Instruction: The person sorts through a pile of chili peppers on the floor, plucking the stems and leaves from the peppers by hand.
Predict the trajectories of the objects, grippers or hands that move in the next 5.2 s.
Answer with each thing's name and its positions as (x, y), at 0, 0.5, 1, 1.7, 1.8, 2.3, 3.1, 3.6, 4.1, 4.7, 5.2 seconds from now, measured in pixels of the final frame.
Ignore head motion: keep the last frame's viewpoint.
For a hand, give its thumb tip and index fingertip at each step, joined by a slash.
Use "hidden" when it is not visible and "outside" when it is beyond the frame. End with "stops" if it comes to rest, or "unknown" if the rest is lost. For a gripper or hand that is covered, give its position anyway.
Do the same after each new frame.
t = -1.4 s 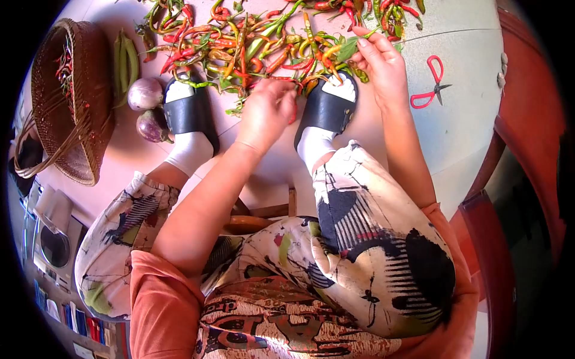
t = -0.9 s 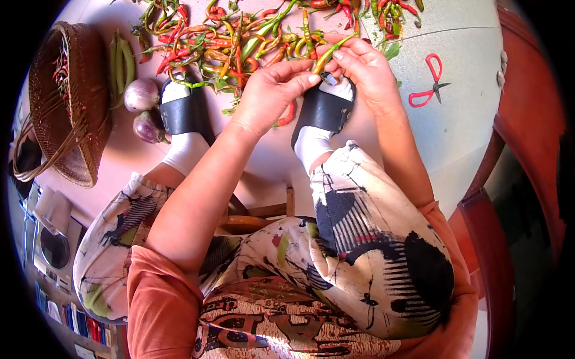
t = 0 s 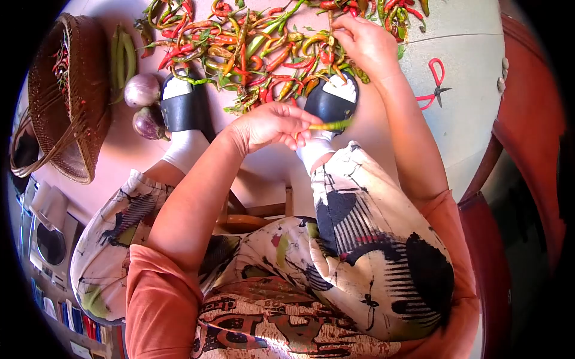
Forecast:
yellow-green chili pepper: (327, 127) (332, 148) (298, 83) (243, 84) (246, 92) (257, 86) (264, 77) (294, 77) (309, 101) (296, 91) (312, 113)
curved yellow-orange chili pepper: (316, 39) (320, 34) (360, 24) (273, 101) (277, 110) (281, 103) (287, 95) hidden hidden hidden hidden
small green chili pepper: hidden hidden hidden hidden hidden hidden (338, 29) (305, 85) hidden hidden hidden
slender yellowish chili pepper: hidden hidden hidden hidden hidden hidden hidden (338, 36) (338, 36) (352, 61) hidden
left hand: (305, 124)/(318, 121) (329, 164)/(333, 161) (302, 95)/(304, 95) (256, 90)/(262, 86) (263, 101)/(266, 98) (279, 79)/(278, 84) (283, 71)/(286, 71) (311, 78)/(319, 78) (332, 116)/(323, 115) (318, 100)/(323, 105) (328, 129)/(328, 136)
right hand: (337, 34)/(335, 26) (327, 39)/(322, 24) (358, 35)/(353, 33) (282, 45)/(277, 38) (269, 53)/(268, 45) (290, 48)/(290, 40) (334, 41)/(329, 33) (320, 85)/(322, 83) (332, 39)/(344, 47) (355, 68)/(355, 78) (329, 57)/(331, 46)

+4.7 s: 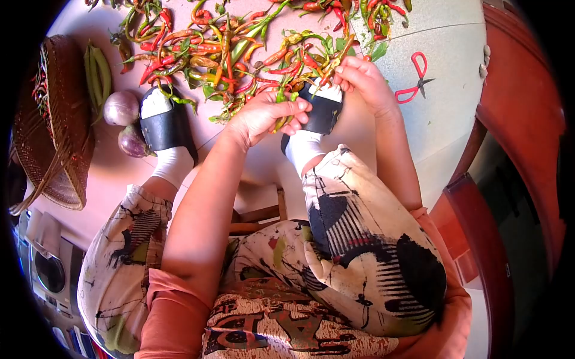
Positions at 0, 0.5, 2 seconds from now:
yellow-green chili pepper: (280, 97) (298, 117) (283, 77)
left hand: (303, 105)/(308, 109) (315, 133)/(315, 139) (306, 80)/(316, 82)
right hand: (338, 70)/(338, 79) (311, 59)/(312, 48) (360, 57)/(356, 56)

